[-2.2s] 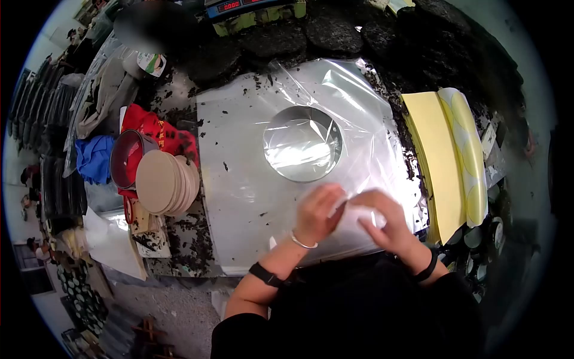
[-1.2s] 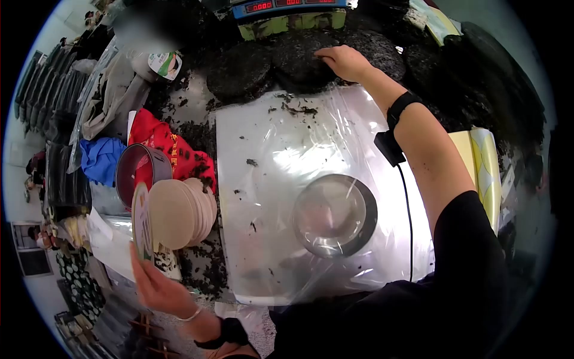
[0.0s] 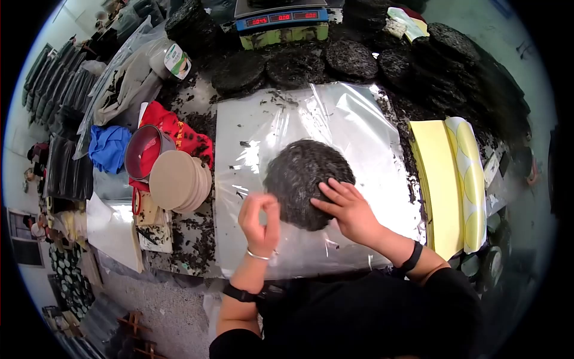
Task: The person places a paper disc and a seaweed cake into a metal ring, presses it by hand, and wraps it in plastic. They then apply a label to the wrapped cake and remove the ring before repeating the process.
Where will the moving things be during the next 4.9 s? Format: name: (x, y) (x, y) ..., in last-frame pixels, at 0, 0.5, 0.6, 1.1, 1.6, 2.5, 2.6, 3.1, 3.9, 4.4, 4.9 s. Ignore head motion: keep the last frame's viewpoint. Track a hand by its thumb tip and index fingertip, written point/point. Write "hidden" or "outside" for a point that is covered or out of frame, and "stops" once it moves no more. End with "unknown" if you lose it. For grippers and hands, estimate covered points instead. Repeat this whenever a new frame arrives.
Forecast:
clear plastic sheet: (312, 184) (312, 184) (312, 184) (311, 179) (299, 169) (307, 188) (307, 193) (307, 183) stops
dark round seaweed cake: (309, 184) (312, 179) (312, 180) (304, 172) (283, 145) (315, 211) (315, 211) (315, 211) hidden hidden hidden
dark round seaweed cake: (295, 68) (295, 68) (295, 68) (295, 68) (285, 63) (355, 117) (355, 121) (365, 127) (308, 181) stops
left hand: (295, 213)/(278, 195) (306, 199)/(298, 160) (303, 190)/(299, 157) (305, 159)/(303, 137) (289, 137)/(294, 127) (364, 212)/(367, 202) (358, 217)/(368, 198) (349, 237)/(362, 222) (324, 184)/(332, 159) (318, 187)/(326, 159) (315, 201)/(321, 173)
right hand: (337, 213)/(315, 200) (322, 205)/(311, 166) (323, 203)/(309, 164) (320, 145)/(320, 142) (300, 77)/(288, 57) (380, 153)/(366, 110) (379, 154)/(366, 112) (383, 163)/(379, 120) (318, 227)/(313, 199) (320, 194)/(320, 177) (318, 195)/(314, 185)

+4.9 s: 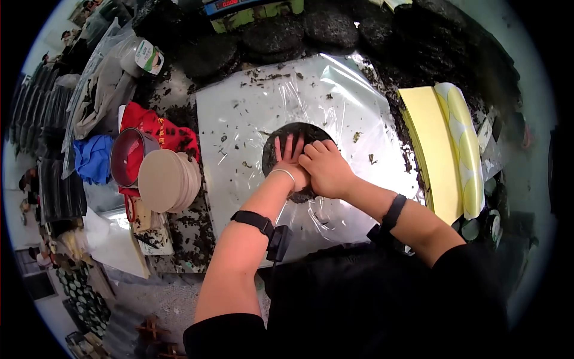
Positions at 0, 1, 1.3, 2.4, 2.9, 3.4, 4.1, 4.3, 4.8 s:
clear plastic sheet: (300, 162) (300, 162) (303, 164) (293, 145) (294, 148) (295, 155) (288, 154) stops
dark round seaweed cake: (299, 161) (300, 157) (300, 156) (300, 155) (293, 157) (286, 156) stops
round green and white label: hidden hidden hidden hidden hidden (496, 202) (480, 193) (489, 196) (299, 151)
yellow label backing sheet: (461, 147) (461, 147) (461, 147) (461, 147) (461, 147) (469, 149) (436, 154) stops
left hand: (309, 179)/(312, 150) (322, 167)/(318, 139) (352, 303)/(353, 296) (286, 154)/(288, 138) (288, 163)/(292, 129) (304, 163)/(301, 140) (292, 161)/(293, 146) (298, 160)/(298, 148) (312, 168)/(308, 148)
right hand: (312, 175)/(306, 165) (423, 194)/(418, 196) (346, 206)/(367, 170) (296, 172)/(293, 162) (295, 161)/(291, 144) (479, 192)/(487, 184) (468, 202)/(472, 197) (498, 212)/(494, 213) (314, 190)/(313, 151)

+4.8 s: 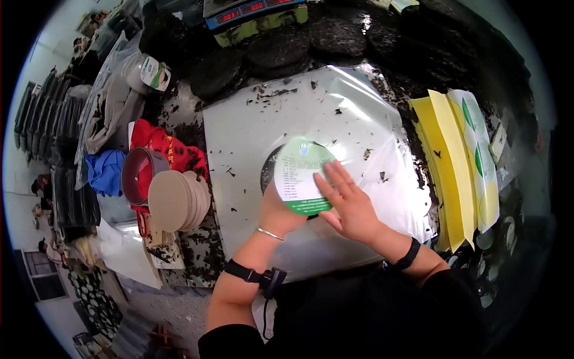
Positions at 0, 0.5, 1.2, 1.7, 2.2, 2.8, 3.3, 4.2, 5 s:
metal ring mold: (297, 180) (297, 180) (328, 213) (385, 207) (402, 255) (427, 199) (317, 171) stops
clear plastic sheet: (294, 178) (282, 180) (322, 222) (302, 201) outside hidden hidden hidden hidden
dark round seaweed cake: (294, 179) (294, 179) (327, 213) (301, 194) hidden hidden hidden hidden hidden
round green and white label: (304, 176) (290, 180) (320, 223) (302, 199) hidden hidden hidden hidden hidden
clear plastic sheet: hidden hidden hidden hidden (329, 236) (353, 205) (311, 179) (315, 172) (315, 172)
round paper disc: (170, 201) (170, 201) (170, 201) (170, 201) (170, 201) (170, 201) (170, 201) (136, 215) (307, 166)
dark round seaweed cake: hidden hidden hidden (278, 56) (278, 56) (278, 56) (278, 56) (275, 46) (420, 92)
left hand: (318, 193)/(314, 171) (286, 213)/(279, 193) (290, 193)/(314, 178) (292, 224)/(261, 216) outside (330, 187)/(332, 198) (384, 232)/(384, 226) (132, 243)/(128, 237) (317, 191)/(318, 181)
right hand: (320, 215)/(319, 176) (285, 176)/(279, 144) (311, 233)/(299, 208) (322, 191)/(326, 166) (442, 264)/(410, 262) (410, 247)/(408, 234) (346, 290)/(335, 286) (280, 69)/(273, 51) (443, 159)/(443, 127)

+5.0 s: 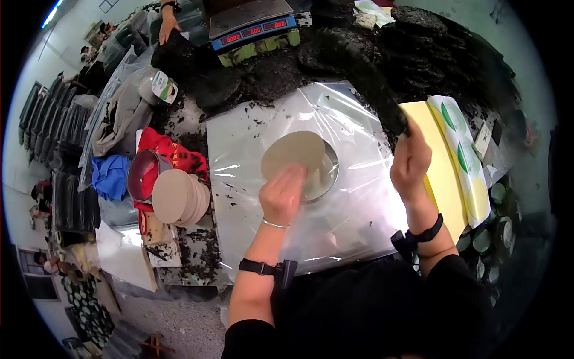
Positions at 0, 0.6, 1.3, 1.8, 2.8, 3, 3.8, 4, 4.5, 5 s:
metal ring mold: (305, 171) (305, 171) (306, 169) (292, 154) hidden hidden hidden (307, 168) stops
dark round seaweed cake: (370, 83) (302, 166) (304, 167) (292, 154) hidden hidden hidden hidden hidden hidden
dark round seaweed cake: (272, 79) (272, 79) (272, 79) (266, 73) (304, 165) (306, 166) (302, 167) stops
left hand: (301, 179)/(301, 170) (305, 195)/(293, 150) (307, 157)/(301, 131) (299, 144)/(296, 125) (204, 159)/(226, 133) (300, 167)/(299, 137) (318, 179)/(316, 152) (316, 183)/(315, 159) (326, 187)/(314, 152) (333, 268)/(318, 242)
right hand: (404, 138)/(394, 108) (320, 195)/(300, 149) (308, 137)/(306, 139) (274, 85)/(261, 69) (334, 189)/(304, 174) (326, 201)/(306, 178) (317, 179)/(314, 166) (315, 182)/(315, 174) (349, 213)/(349, 214) (333, 211)/(340, 157)

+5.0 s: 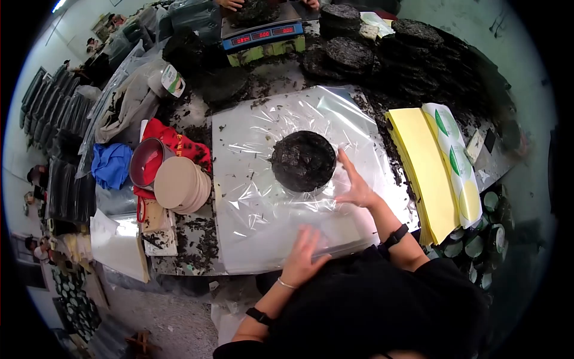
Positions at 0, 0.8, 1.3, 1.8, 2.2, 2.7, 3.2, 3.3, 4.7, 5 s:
metal ring mold: (304, 162) (304, 162) (304, 162) (304, 162) (304, 162) (304, 162) (304, 162) (304, 162) (379, 197) (410, 254)
clear plastic sheet: (302, 166) (296, 141) (306, 153) (312, 156) (308, 158) (308, 159) (306, 155) (307, 158) (318, 181) hidden
dark round seaweed cake: (304, 161) (308, 154) (306, 153) (307, 158) (307, 158) (307, 158) (307, 158) (307, 158) (318, 182) hidden
round green and white label: (459, 160) (459, 160) (459, 160) (459, 160) (460, 162) (477, 143) (300, 146) (302, 153) (318, 181) hidden
left hand: (329, 257)/(315, 232) (294, 172)/(271, 148) (302, 160)/(307, 146) (313, 165)/(318, 138) (314, 159)/(320, 140) (314, 162)/(312, 142) (319, 161)/(316, 145) (314, 171)/(312, 156) (302, 179)/(283, 169) outside/(459, 354)
right hand: (331, 199)/(338, 151) (314, 157)/(304, 137) (306, 157)/(310, 136) (349, 166)/(348, 145) (452, 166)/(453, 163) (476, 158)/(468, 148) (305, 165)/(300, 140) (298, 155)/(287, 140) (349, 187)/(346, 164) (434, 246)/(408, 261)

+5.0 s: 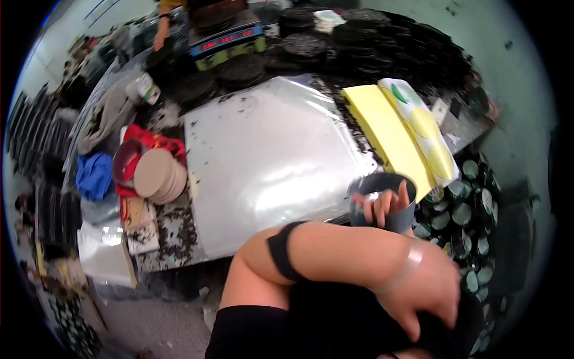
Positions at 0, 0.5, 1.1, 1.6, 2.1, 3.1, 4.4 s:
metal ring mold: (382, 202) (408, 227) (260, 136) (257, 135) (257, 135) (257, 135) (258, 126)
clear plastic sheet: (274, 166) (293, 167) (262, 139) (271, 157) (271, 157) (271, 157) (263, 133)
round paper disc: (152, 172) (152, 172) (152, 172) (152, 172) (153, 171) (244, 137) hidden
dark round seaweed cake: (304, 46) (304, 46) (304, 46) (304, 46) (302, 46) (261, 112) (263, 145)
dark round seaweed cake: hidden hidden hidden hidden hidden (282, 36) (297, 46)
left hand: (450, 306)/(470, 275) (352, 185)/(343, 179) (300, 113)/(302, 120) (239, 194)/(220, 181) (169, 184)/(144, 174) (270, 157)/(263, 146) (257, 125)/(250, 105)
right hand: (402, 186)/(378, 203) (422, 208)/(405, 197) (255, 151)/(251, 139) (313, 154)/(312, 140) (297, 54)/(300, 35) (283, 120)/(261, 99) (291, 64)/(288, 45)

